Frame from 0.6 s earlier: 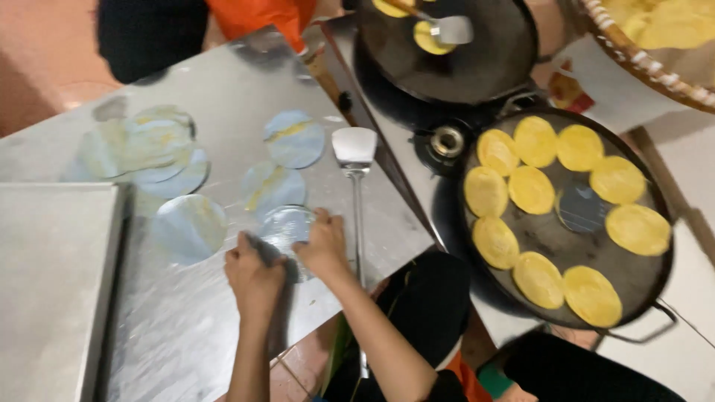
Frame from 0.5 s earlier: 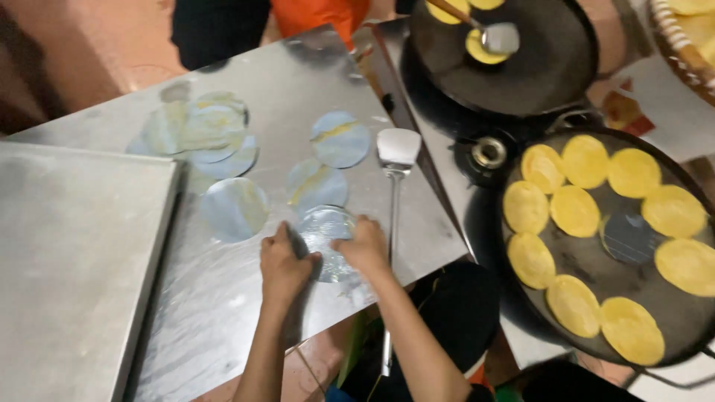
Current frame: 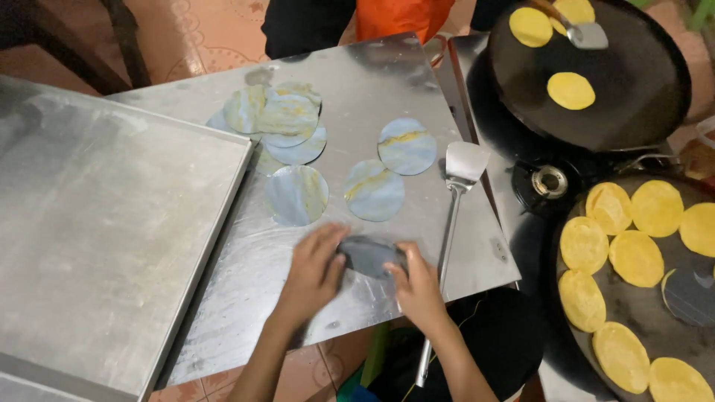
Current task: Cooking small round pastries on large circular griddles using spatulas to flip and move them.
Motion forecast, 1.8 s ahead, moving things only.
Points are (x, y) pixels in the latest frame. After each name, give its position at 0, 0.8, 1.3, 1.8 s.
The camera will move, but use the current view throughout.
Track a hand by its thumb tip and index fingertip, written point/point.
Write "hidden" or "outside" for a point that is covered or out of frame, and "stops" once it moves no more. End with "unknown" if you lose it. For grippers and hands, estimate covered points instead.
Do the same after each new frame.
blue round sheet with yellow smear: (297, 195) (373, 217) (375, 206) (373, 205)
blue round sheet with yellow stripe: (407, 146) (407, 146) (389, 163) hidden
left hand: (338, 255)/(340, 228) (357, 215)/(335, 195) (374, 236)/(325, 206) (319, 209)/(291, 180)
right hand: (391, 264)/(393, 254) (410, 201)/(411, 191) (392, 175)/(411, 138) (415, 160)/(403, 170)

